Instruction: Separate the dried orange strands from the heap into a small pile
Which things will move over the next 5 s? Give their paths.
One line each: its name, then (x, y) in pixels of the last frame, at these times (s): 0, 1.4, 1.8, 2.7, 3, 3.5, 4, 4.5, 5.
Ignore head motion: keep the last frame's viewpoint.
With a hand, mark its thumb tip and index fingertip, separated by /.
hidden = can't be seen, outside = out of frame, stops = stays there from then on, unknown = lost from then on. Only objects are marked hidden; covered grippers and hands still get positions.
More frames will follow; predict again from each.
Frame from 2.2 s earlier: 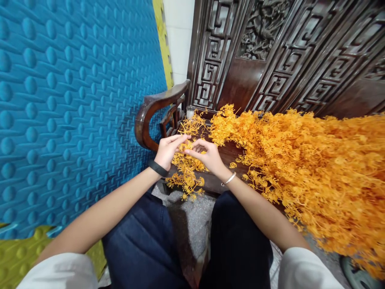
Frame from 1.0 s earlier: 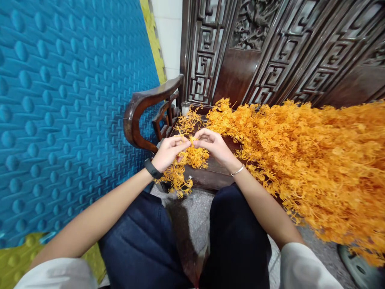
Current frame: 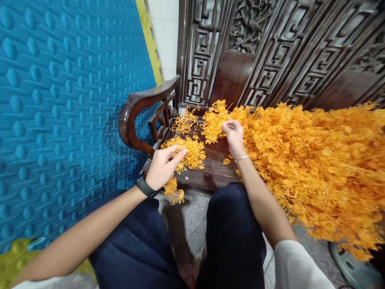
orange dried flower sprig: (171, 183) (175, 175) (174, 172) (185, 177) (192, 173) (186, 174) (185, 175) (168, 174) (174, 185)
left hand: (187, 151)/(187, 155) (179, 136)/(175, 148) (181, 139)/(181, 133) (191, 158)/(191, 159) (190, 149)/(190, 153) (188, 150)/(188, 154) (191, 147)/(187, 154) (193, 147)/(193, 151) (193, 164)/(196, 168)
right hand: (220, 124)/(223, 124) (170, 159)/(173, 151) (182, 144)/(181, 141) (190, 147)/(187, 145) (193, 142)/(188, 138) (187, 143)/(191, 147) (190, 146)/(192, 144) (190, 144)/(192, 144) (203, 134)/(208, 132)

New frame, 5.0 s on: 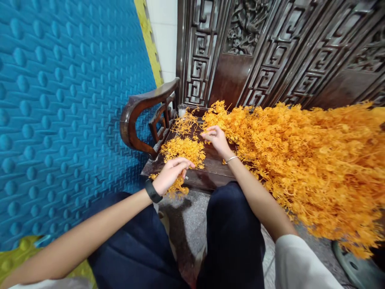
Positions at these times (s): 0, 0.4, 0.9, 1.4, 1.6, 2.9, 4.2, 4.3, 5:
orange dried flower sprig: (174, 184) (182, 184) (181, 180) (175, 174) (173, 176) (197, 198) (190, 221) (192, 218) (178, 189)
left hand: (192, 163)/(196, 168) (186, 161)/(186, 152) (189, 149)/(182, 145) (178, 141)/(172, 143) (174, 144)/(173, 142) (189, 159)/(179, 175) (199, 203)/(190, 203) (200, 200)/(190, 201) (173, 144)/(171, 153)
right hand: (203, 134)/(208, 133) (194, 138)/(196, 137) (191, 135)/(190, 135) (173, 159)/(182, 156) (177, 156)/(178, 157) (190, 152)/(192, 151) (184, 139)/(182, 136) (185, 138)/(184, 136) (188, 159)/(176, 143)

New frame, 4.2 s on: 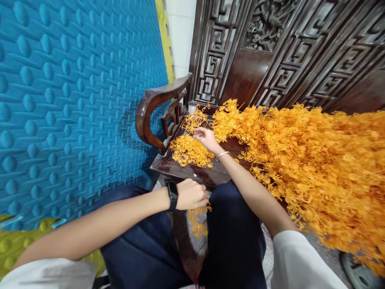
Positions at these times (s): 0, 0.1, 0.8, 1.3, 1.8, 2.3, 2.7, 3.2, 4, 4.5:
orange dried flower sprig: (198, 218) (200, 216) (190, 185) (192, 177) (196, 120) (177, 144) (182, 143) (198, 173) (190, 175) (190, 171)
left hand: (207, 202)/(198, 201) (208, 198)/(198, 198) (187, 140)/(184, 149) (178, 136)/(176, 135) (161, 123)/(182, 140) (178, 136)/(184, 124) (176, 130)/(185, 129) (159, 114)/(183, 128) (203, 162)/(198, 171) (198, 158)/(201, 156)
right hand: (193, 136)/(192, 133) (195, 135)/(194, 133) (202, 157)/(189, 139) (193, 149)/(194, 147) (205, 150)/(202, 149) (212, 155)/(204, 163) (207, 138)/(205, 133) (208, 165)/(200, 161) (200, 156)/(201, 155) (204, 138)/(207, 137)

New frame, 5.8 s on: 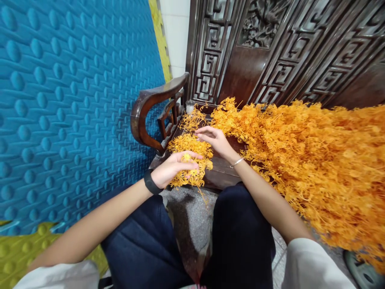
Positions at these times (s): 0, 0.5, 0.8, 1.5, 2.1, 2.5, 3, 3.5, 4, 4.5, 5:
orange dried flower sprig: (189, 172) (185, 174) (176, 169) (188, 169) (190, 180) (192, 187) (176, 162) (181, 163) (183, 169) stops
left hand: (199, 166)/(202, 159) (201, 165)/(196, 155) (199, 160)/(196, 166) (190, 145)/(188, 153) (197, 162)/(199, 171) (202, 169)/(204, 179) (196, 151)/(189, 148) (194, 148)/(192, 147) (197, 153)/(194, 153) (199, 155)/(196, 157) (197, 153)/(194, 154)
right hand: (198, 138)/(195, 135) (193, 159)/(195, 155) (195, 150)/(201, 147) (190, 138)/(187, 142) (201, 132)/(205, 130) (199, 134)/(202, 133) (198, 131)/(198, 127) (195, 133)/(197, 127) (200, 128)/(202, 122) (191, 136)/(193, 131) (195, 147)/(195, 147)

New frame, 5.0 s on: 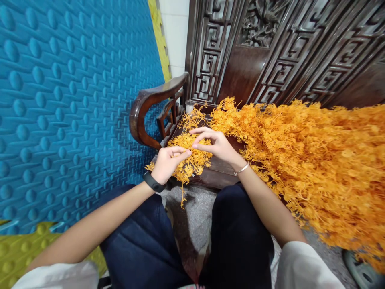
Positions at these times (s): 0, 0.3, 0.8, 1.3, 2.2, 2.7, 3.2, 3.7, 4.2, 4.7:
orange dried flower sprig: (185, 169) (174, 163) (147, 140) (146, 141) (150, 143) (176, 155) (183, 154) (180, 166) (189, 166) (192, 163)
left hand: (196, 153)/(193, 154) (182, 141)/(180, 141) (133, 113)/(130, 112) (132, 114)/(129, 115) (141, 119)/(141, 119) (176, 141)/(180, 140) (182, 143)/(184, 134) (195, 158)/(193, 162) (191, 158)/(192, 164) (193, 156)/(187, 164)
right hand: (194, 147)/(194, 147) (206, 140)/(206, 141) (204, 164)/(205, 164) (203, 177)/(200, 176) (195, 178)/(188, 182) (198, 145)/(195, 144) (199, 144)/(196, 139) (193, 155)/(192, 149) (194, 152)/(194, 149) (194, 157)/(195, 148)

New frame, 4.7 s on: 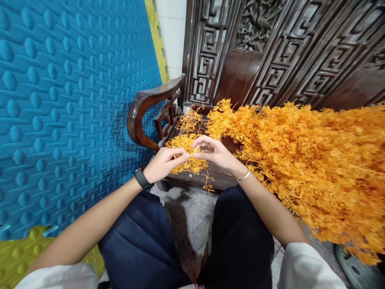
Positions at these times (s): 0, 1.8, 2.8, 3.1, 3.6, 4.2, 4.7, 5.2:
orange dried flower sprig: (189, 163) (195, 172) (186, 168) (185, 166) (182, 161) (181, 131) (186, 144) (184, 142)
left hand: (190, 156)/(185, 165) (197, 163)/(191, 173) (192, 154)/(192, 163) (187, 146)/(191, 151) (179, 141)/(185, 146) (184, 147)/(175, 138) (189, 151)/(176, 153) (187, 145)/(175, 152)
right hand: (192, 157)/(193, 149) (195, 126)/(202, 124) (195, 137)/(190, 135) (197, 138)/(191, 138) (204, 129)/(199, 126) (183, 151)/(186, 148) (190, 143)/(195, 145) (188, 136)/(193, 140)

